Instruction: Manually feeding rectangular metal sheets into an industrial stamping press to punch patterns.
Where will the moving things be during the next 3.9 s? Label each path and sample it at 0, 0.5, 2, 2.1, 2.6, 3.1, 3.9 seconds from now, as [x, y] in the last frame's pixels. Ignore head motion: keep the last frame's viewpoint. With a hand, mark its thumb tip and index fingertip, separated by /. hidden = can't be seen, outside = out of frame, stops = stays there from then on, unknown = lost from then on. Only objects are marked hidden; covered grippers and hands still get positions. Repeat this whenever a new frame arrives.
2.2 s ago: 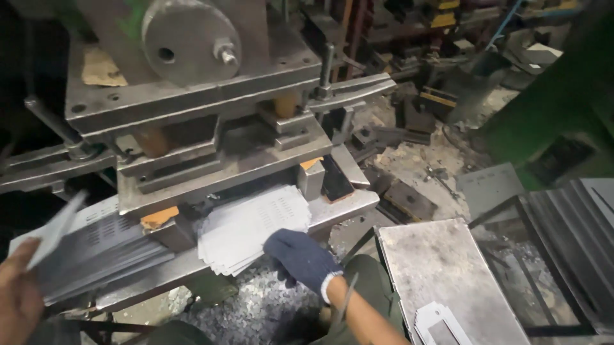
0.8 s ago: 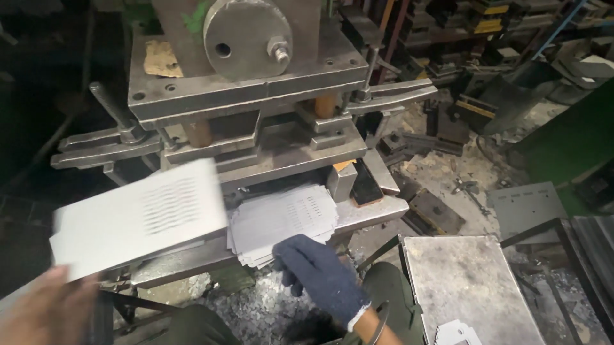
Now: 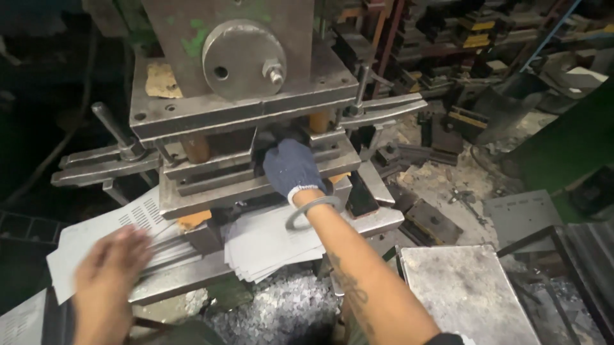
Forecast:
slotted metal sheet: [104, 233] [104, 233] [142, 249] [204, 227] hidden hidden hidden
left hand: [119, 237]/[129, 232] [33, 294]/[40, 296] [85, 323]/[105, 314] [118, 275]/[136, 271] [194, 224]/[216, 218] [147, 315]/[163, 310] [125, 335]/[141, 330]
right hand: [272, 150]/[280, 157] [269, 153]/[275, 158] [307, 247]/[299, 253] [302, 250]/[294, 254] [260, 157]/[268, 159] [269, 156]/[276, 160] [278, 153]/[285, 157]

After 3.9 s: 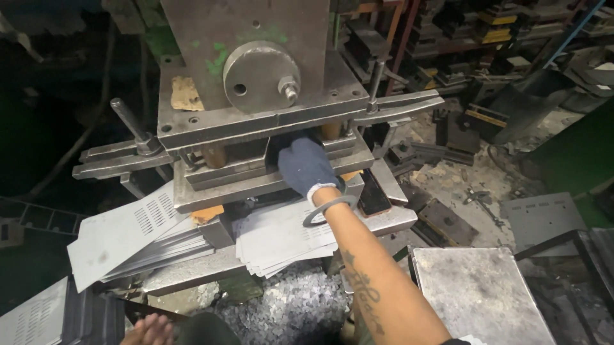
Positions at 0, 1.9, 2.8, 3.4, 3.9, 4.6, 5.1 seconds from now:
slotted metal sheet: [127, 234] [141, 239] hidden hidden hidden [284, 211] [273, 232]
slotted metal sheet: hidden hidden [126, 237] [126, 237] [126, 237] [106, 242] [264, 197]
left hand: [139, 321]/[155, 317] [98, 269]/[123, 261] [193, 279]/[210, 276] [175, 308]/[188, 305] [123, 308]/[139, 306] [46, 299]/[59, 296] [183, 231]/[198, 228]
right hand: [288, 148]/[294, 151] [303, 273]/[291, 276] [284, 146]/[290, 152] [279, 148]/[289, 153] [286, 156]/[282, 158] [315, 240]/[302, 236] [297, 251]/[286, 251]

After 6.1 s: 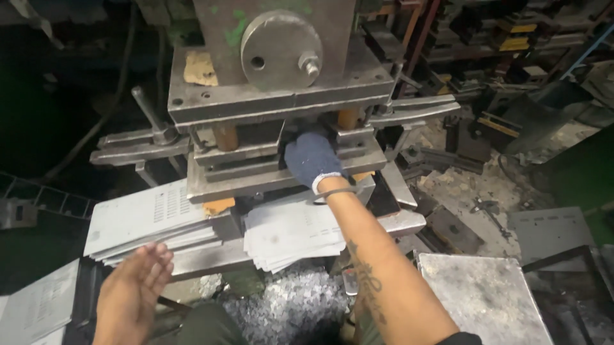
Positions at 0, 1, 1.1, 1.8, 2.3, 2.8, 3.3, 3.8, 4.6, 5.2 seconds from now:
slotted metal sheet: hidden hidden hidden [299, 220] [291, 229] [291, 229] [291, 229] [291, 229] hidden hidden
slotted metal sheet: [144, 217] [123, 227] [126, 228] [177, 224] [277, 164] hidden hidden hidden [298, 225] [289, 230]
slotted metal sheet: hidden hidden hidden hidden [143, 218] [143, 218] [143, 218] [143, 218] [117, 225] [265, 191]
left hand: [138, 250]/[152, 247] [53, 272]/[62, 275] [59, 274]/[67, 276] [101, 259]/[115, 260] [231, 182]/[244, 182] [186, 254]/[200, 250] [183, 248]/[193, 246] [167, 260]/[180, 258] [47, 259]/[57, 269] [186, 221]/[199, 221]
right hand: [291, 145]/[299, 152] [295, 149]/[300, 151] [303, 151]/[304, 153] [328, 246]/[316, 245] [296, 174]/[295, 172] [302, 145]/[308, 151] [297, 147]/[303, 154] [299, 148]/[303, 151] [328, 245]/[314, 246] [297, 248]/[284, 251]

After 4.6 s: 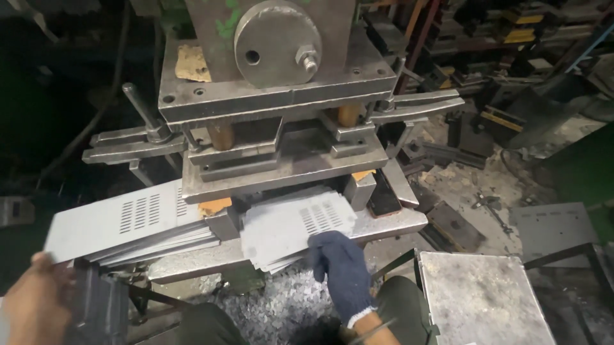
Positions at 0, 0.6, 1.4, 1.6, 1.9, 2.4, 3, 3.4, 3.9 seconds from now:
slotted metal sheet: [115, 222] [264, 189] hidden hidden hidden hidden [282, 168] [301, 224] [292, 234]
slotted metal sheet: hidden [144, 214] [144, 214] [144, 214] [144, 214] [134, 216] [88, 242] [191, 223] [290, 151]
left hand: [45, 256]/[56, 266] [184, 219]/[198, 218] [119, 219]/[132, 213] [81, 225]/[92, 221] [84, 234]/[54, 246] [77, 247]/[78, 252] [10, 289]/[34, 290] [109, 255]/[125, 258] [233, 183]/[250, 182]
right hand: [328, 244]/[314, 244] [296, 247]/[283, 249] [301, 146]/[306, 150] [292, 142]/[298, 148] [292, 143]/[297, 148] [298, 150]/[300, 150] [314, 172]/[298, 181] [330, 247]/[316, 245] [305, 163]/[299, 161]

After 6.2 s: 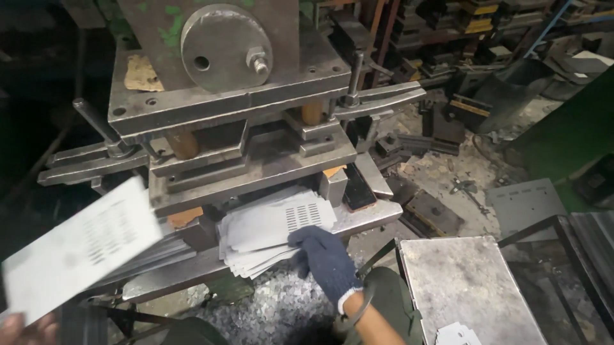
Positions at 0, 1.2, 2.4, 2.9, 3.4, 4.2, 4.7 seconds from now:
slotted metal sheet: hidden hidden hidden [265, 198] [271, 229] stops
slotted metal sheet: hidden [101, 224] [109, 233] [102, 235] [52, 261] hidden hidden
right hand: [308, 238]/[294, 242] [270, 140]/[277, 146] [268, 136]/[270, 141] [293, 217]/[283, 229] [307, 243]/[295, 258] [266, 140]/[274, 149] [268, 141]/[276, 148]

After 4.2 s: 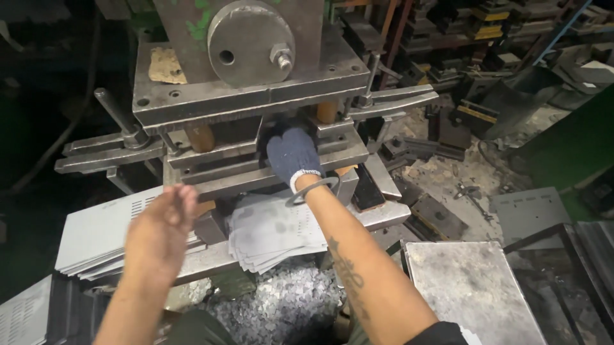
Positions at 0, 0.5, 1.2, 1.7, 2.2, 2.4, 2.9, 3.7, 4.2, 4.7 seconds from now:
slotted metal sheet: hidden hidden hidden hidden [279, 221] [272, 232] stops
slotted metal sheet: [110, 228] [110, 228] [110, 228] [114, 222] [96, 218] hidden hidden hidden hidden [259, 153]
slotted metal sheet: hidden hidden hidden hidden hidden [107, 229] [107, 229] [107, 229] [107, 229] [122, 224]
left hand: [172, 188]/[176, 197] [146, 217]/[109, 205] [144, 216]/[108, 204] [61, 250]/[48, 265] [1, 271]/[17, 274] [137, 227]/[149, 228] [192, 196]/[208, 191] [142, 227]/[110, 213] [139, 223]/[107, 212] [108, 231]/[52, 234]
right hand: [275, 139]/[283, 147] [278, 140]/[285, 146] [278, 151]/[282, 149] [291, 149]/[287, 148] [309, 244]/[297, 244] [306, 248]/[300, 258] [271, 145]/[276, 151] [277, 149]/[282, 152] [282, 149]/[285, 149] [288, 158]/[287, 161]

